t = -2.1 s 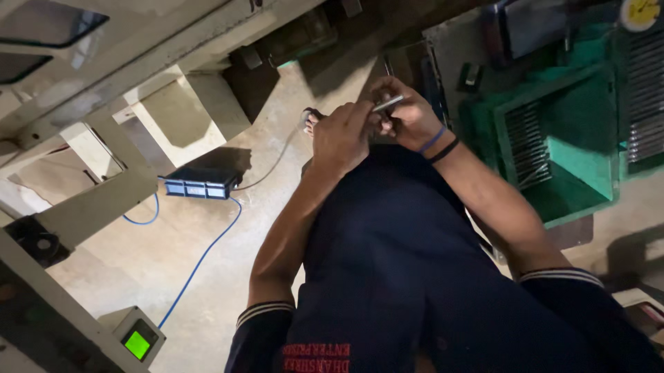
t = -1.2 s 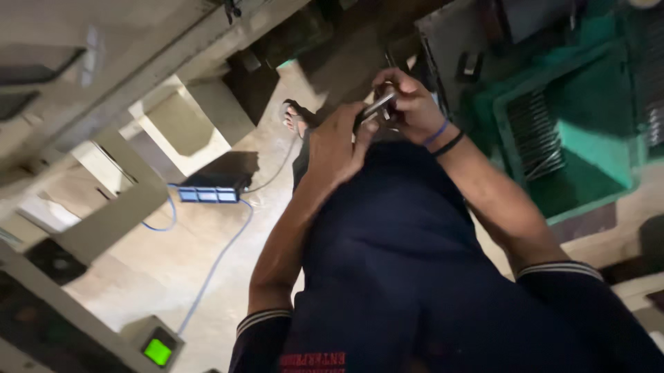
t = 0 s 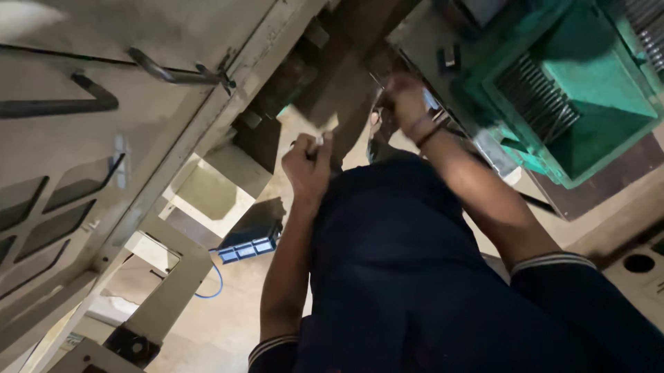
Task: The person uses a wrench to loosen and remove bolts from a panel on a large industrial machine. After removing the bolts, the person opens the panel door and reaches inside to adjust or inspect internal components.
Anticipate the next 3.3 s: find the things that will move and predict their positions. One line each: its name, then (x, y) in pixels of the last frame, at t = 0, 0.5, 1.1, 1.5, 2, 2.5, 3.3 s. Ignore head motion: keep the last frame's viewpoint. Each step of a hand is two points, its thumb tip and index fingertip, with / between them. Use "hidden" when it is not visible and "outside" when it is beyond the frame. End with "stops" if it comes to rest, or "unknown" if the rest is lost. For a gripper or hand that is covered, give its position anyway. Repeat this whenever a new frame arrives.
shiny steel rod: (316, 144) (319, 153) (324, 141) (340, 120) (347, 127) (341, 130) (293, 140)
small dark metal gauge: (386, 102) (455, 56) hidden hidden hidden hidden hidden
black U-shaped snap gauge: hidden hidden hidden (362, 103) (342, 130) (328, 139) (441, 29)
left hand: (327, 136)/(315, 154) (333, 148)/(326, 157) (330, 145)/(327, 139) (332, 139)/(326, 121) (333, 144)/(325, 143) (347, 152)/(321, 139) (306, 135)/(293, 140)
right hand: (386, 87)/(384, 83) (430, 56)/(458, 48) (426, 88)/(435, 82) (374, 96)/(360, 96) (339, 119)/(330, 123) (327, 122)/(322, 130) (430, 50)/(433, 47)

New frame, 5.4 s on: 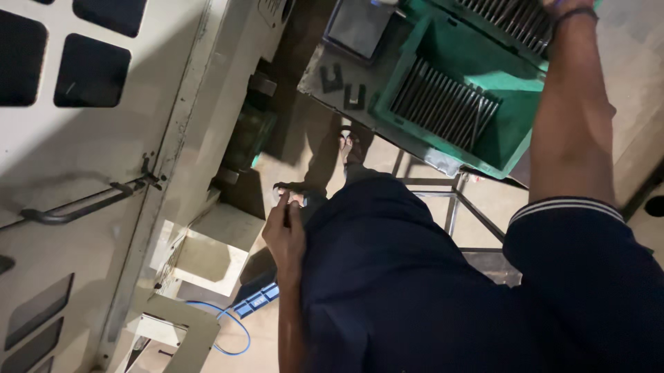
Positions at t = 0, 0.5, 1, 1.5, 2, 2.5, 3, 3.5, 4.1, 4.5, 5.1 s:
shiny steel rod: (287, 213) (290, 208) (281, 210) (209, 254) hidden hidden hidden hidden hidden hidden hidden
steel rod: hidden hidden hidden hidden hidden (189, 242) (128, 301) (138, 300) (140, 293) (142, 292) (147, 284)
left hand: (295, 203)/(286, 191) (296, 196)/(288, 186) (287, 197)/(280, 187) (215, 239)/(205, 232) outside outside outside outside outside outside outside

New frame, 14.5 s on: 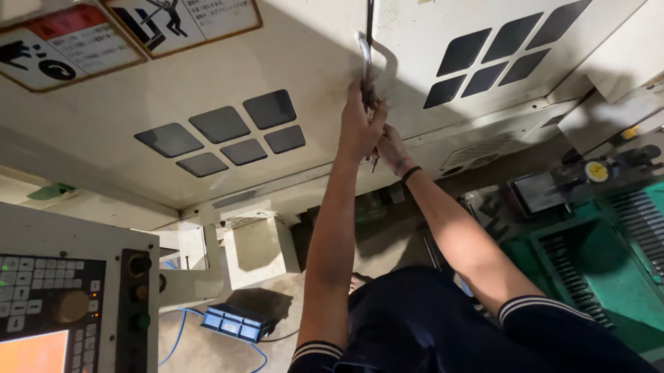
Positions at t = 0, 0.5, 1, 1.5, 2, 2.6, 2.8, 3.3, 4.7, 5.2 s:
right hand: (371, 128)/(367, 133) (371, 129)/(367, 132) (370, 128)/(367, 132) (370, 129)/(369, 138) (370, 130)/(367, 135) (371, 130)/(368, 137) (370, 130)/(369, 137) (370, 129)/(369, 138) (370, 135)/(366, 141) (371, 137)/(374, 148)

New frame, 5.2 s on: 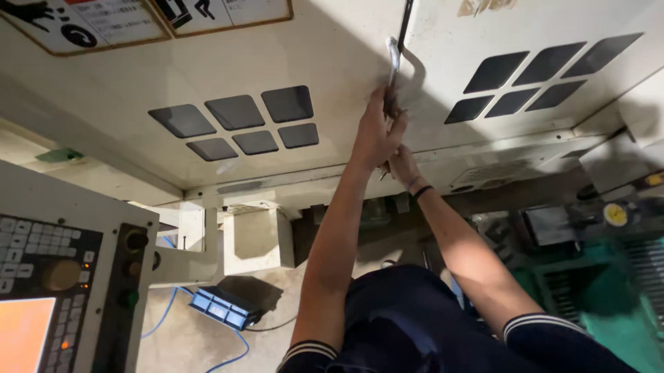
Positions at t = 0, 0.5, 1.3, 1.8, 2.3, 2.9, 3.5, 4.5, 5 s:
left hand: (406, 116)/(390, 86) (407, 111)/(386, 83) (413, 104)/(389, 82) (403, 113)/(386, 84) (389, 118)/(379, 88) (395, 110)/(382, 88) (405, 104)/(391, 85) stops
right hand: (386, 147)/(387, 159) (386, 147)/(379, 147) (388, 147)/(387, 156) (383, 148)/(380, 154) (376, 150)/(374, 143) (379, 150)/(378, 153) stops

